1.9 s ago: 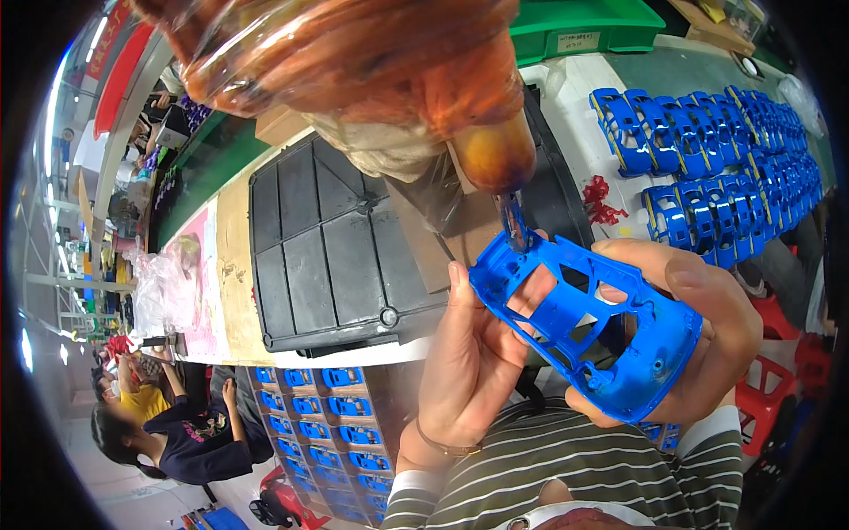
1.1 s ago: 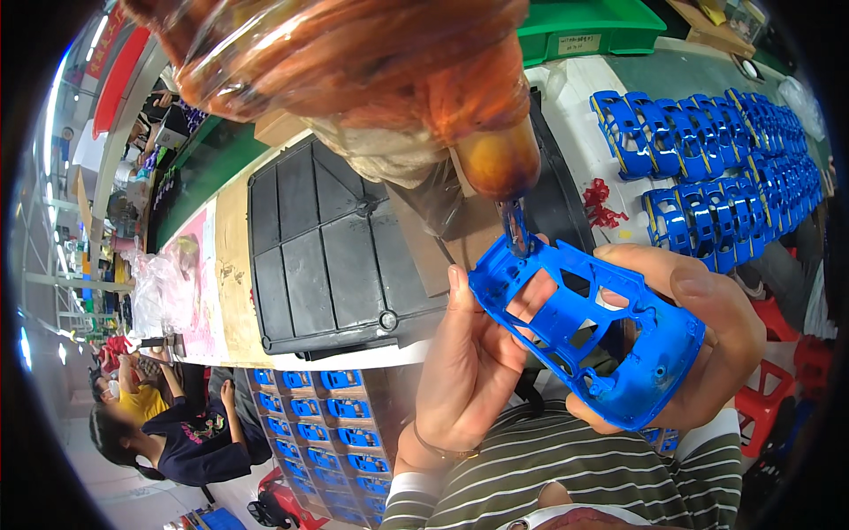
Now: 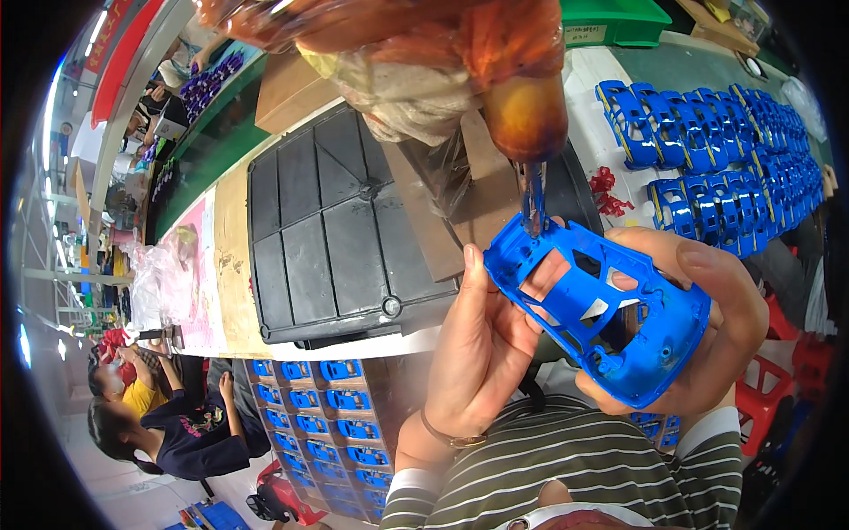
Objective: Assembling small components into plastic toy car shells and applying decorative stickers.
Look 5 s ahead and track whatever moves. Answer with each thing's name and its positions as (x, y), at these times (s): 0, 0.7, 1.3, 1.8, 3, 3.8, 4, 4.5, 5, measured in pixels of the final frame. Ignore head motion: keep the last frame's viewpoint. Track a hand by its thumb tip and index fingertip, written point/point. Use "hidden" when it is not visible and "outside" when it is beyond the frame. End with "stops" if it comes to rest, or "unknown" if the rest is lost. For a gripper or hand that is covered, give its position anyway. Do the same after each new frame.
blue toy car shell: (600, 309) (605, 284) (565, 361) (555, 365) (531, 414) (541, 388) (566, 370) (699, 247) (651, 183)
small red plastic taillight: hidden hidden hidden hidden (346, 396) (483, 407) (455, 406) (475, 408) (501, 404)
left hand: (464, 249)/(528, 228) (484, 247)/(542, 224) (332, 358)/(329, 343) (256, 292)/(257, 286) (334, 400)/(335, 388) (469, 416)/(474, 400) (438, 417)/(437, 406) (468, 413)/(465, 405) (494, 410)/(494, 401)
right hand: (570, 377)/(679, 235) (597, 364)/(662, 218) (606, 352)/(548, 343) (588, 369)/(548, 339) (562, 437)/(527, 370) (574, 418)/(551, 347) (581, 403)/(588, 333) (698, 266)/(726, 229) (650, 201)/(654, 161)

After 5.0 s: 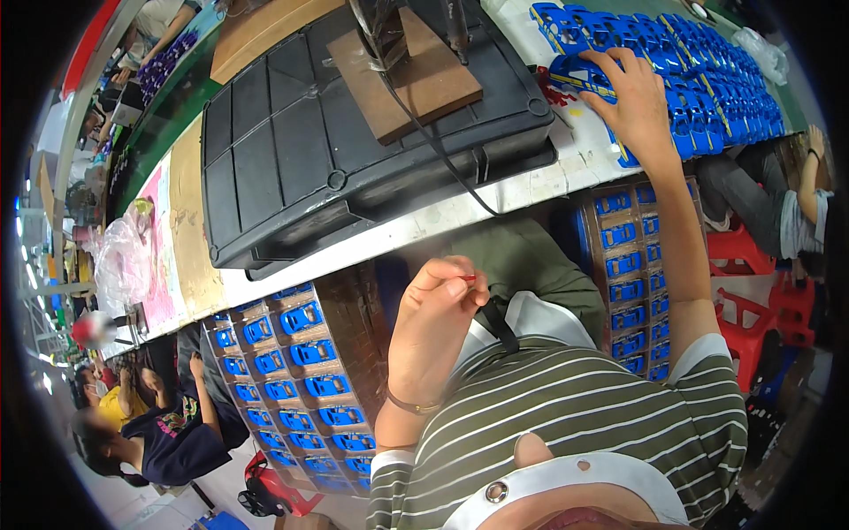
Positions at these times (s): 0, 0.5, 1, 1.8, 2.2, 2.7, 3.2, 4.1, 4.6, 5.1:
blue toy car shell: (590, 76) (585, 77) (585, 77) (585, 77) (585, 77) (585, 77) (585, 77) (587, 224) (568, 240) (571, 244)
small red plastic taillight: (467, 280) (530, 251) (545, 253) (537, 247) (535, 246) (541, 244) (506, 230) (547, 230) (535, 234) hidden
left hand: (460, 287)/(458, 278) (513, 254)/(528, 241) (526, 251)/(544, 243) (518, 243)/(535, 240) (514, 240)/(532, 240) (518, 239)/(527, 247) (494, 234)/(498, 231) (533, 227)/(546, 219) (531, 225)/(533, 212) (538, 235)/(540, 215)
right hand: (592, 94)/(589, 54) (576, 227)/(590, 190) (538, 267)/(554, 247) (543, 263)/(559, 247) (537, 254)/(550, 238) (539, 252)/(554, 233) (593, 133)/(596, 121) (597, 260)/(598, 175) (588, 276)/(578, 188) (601, 282)/(562, 193)

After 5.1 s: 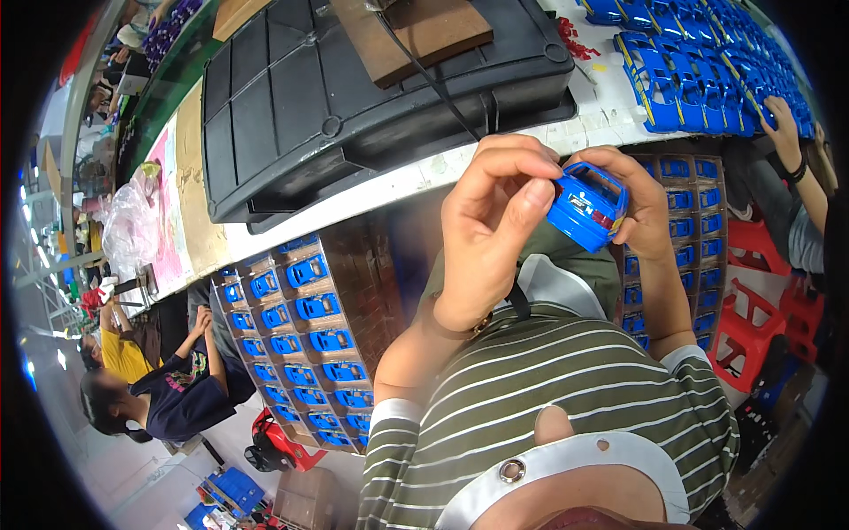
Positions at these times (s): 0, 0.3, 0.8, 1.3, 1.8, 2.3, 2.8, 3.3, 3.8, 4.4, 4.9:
blue toy car shell: (586, 207) (580, 208) (580, 205) (593, 78) (551, 24) (553, 1) outside (556, 3) (559, 5) (566, 12) (566, 7)
left hand: (549, 193)/(553, 171) (565, 236)/(562, 190) (564, 220)/(535, 161) (482, 49)/(534, 57) (446, 37)/(506, 34) (437, 25)/(496, 21) (426, 26)/(483, 12) (430, 26)/(483, 14) (434, 25)/(487, 14) (426, 25)/(481, 8) (434, 22)/(490, 16)
right hand: (617, 254)/(580, 152) (624, 251)/(563, 163) (646, 227)/(566, 146) (583, 135)/(605, 27) (551, 55)/outside (567, 18)/outside (563, 26)/outside (569, 21)/outside (569, 14)/outside (549, 73)/outside (541, 68)/outside

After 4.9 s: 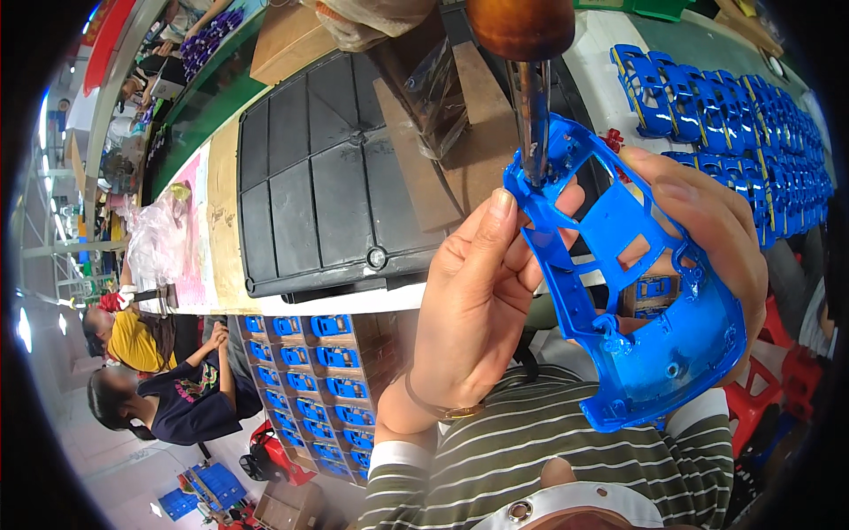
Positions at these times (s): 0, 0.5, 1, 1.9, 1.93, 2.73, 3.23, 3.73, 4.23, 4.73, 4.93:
blue toy car shell: (626, 274) (620, 267) (608, 269) (398, 354) (392, 354) (376, 474) (304, 463) (307, 457) (315, 459) (295, 461) (286, 456)
clear tray of blue car shells: (308, 386) (308, 386) (308, 386) (308, 386) (308, 386) (308, 386) (308, 386) (308, 407) (333, 385) (326, 383) (335, 381)
left hand: (493, 197)/(549, 183) (491, 196)/(549, 178) (517, 206)/(574, 199) (322, 425)/(307, 366) (312, 427)/(293, 369) (400, 490)/(369, 463) (304, 456)/(310, 468) (310, 455)/(311, 472) (359, 475)/(367, 475) (340, 485)/(349, 485) (329, 483)/(337, 483)
right hand: (581, 314)/(645, 188) (578, 305)/(641, 189) (600, 291)/(632, 235) (434, 379)/(414, 332) (425, 371)/(401, 324) (414, 480)/(352, 434) (344, 431)/(328, 417) (306, 339)/(289, 321) (318, 261)/(323, 241) (336, 276)/(350, 269) (361, 286)/(368, 279)

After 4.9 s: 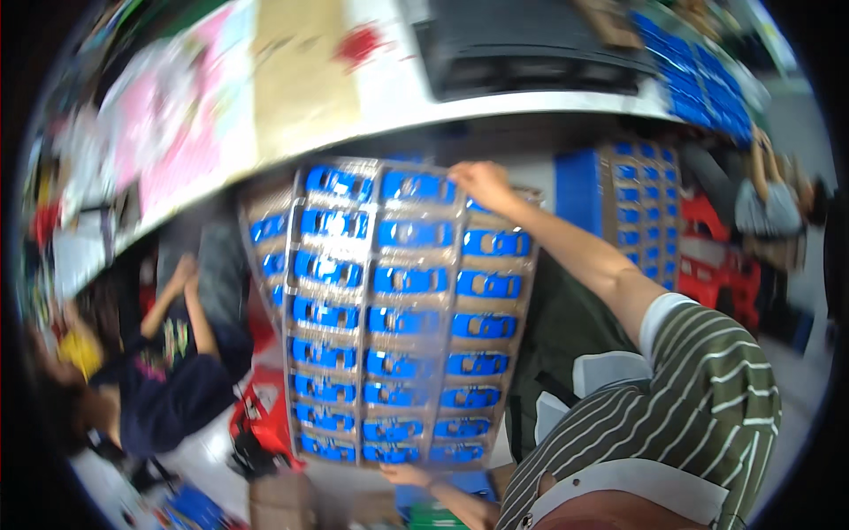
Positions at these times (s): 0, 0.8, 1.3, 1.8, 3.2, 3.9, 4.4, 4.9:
blue toy car shell: (328, 449) (555, 176) (660, 156) (678, 161) (714, 178) (714, 178) hidden hidden
clear tray of blue car shells: (405, 311) (640, 252) (670, 248) (674, 231) (707, 224) stops
left hand: (380, 465)/(383, 462) (504, 240)/(490, 245) (625, 154)/(616, 150) (644, 146)/(636, 143) (362, 377)/(356, 378) (419, 347)/(392, 345) (312, 322)/(310, 315) (181, 181)/(182, 181)
right hand: (453, 175)/(454, 171) (677, 305)/(673, 306) (650, 356)/(644, 357) (633, 341)/(626, 341) (757, 188)/(752, 174) (526, 394)/(528, 389) (665, 265)/(661, 256) (679, 249)/(668, 229)

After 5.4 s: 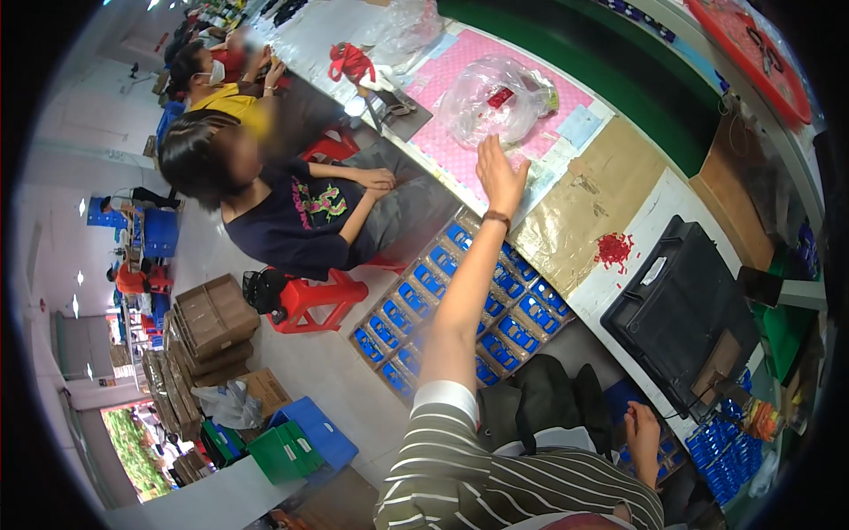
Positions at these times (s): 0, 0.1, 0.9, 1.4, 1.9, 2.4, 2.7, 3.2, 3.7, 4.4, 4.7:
clear plastic bag of red parts: (497, 102) (497, 102) (530, 151) stops
small red plastic taillight: hidden hidden hidden hidden hidden (585, 265) (589, 271) (609, 276) (611, 271) hidden hidden
small red plastic taillight: hidden hidden hidden hidden hidden (576, 253) (582, 265) (593, 285) (595, 290) (595, 279) hidden
left hand: (525, 163)/(494, 135) (535, 148)/(501, 115) (535, 145)/(535, 136) (521, 140)/(526, 138) (547, 211)/(559, 202) (565, 239)/(595, 218) (585, 256)/(600, 222) (589, 264)/(601, 247) (597, 263)/(604, 269) (591, 256)/(598, 255) (503, 160)/(507, 155)
right hand: (628, 419)/(631, 407) (622, 421)/(626, 409) (621, 407)/(625, 394) (609, 400)/(613, 385) (598, 286)/(598, 270) (596, 276)/(602, 257) (600, 278)/(605, 265) (619, 280)/(613, 279) (625, 277)/(620, 265) (614, 280)/(617, 264) (644, 279)/(642, 268)

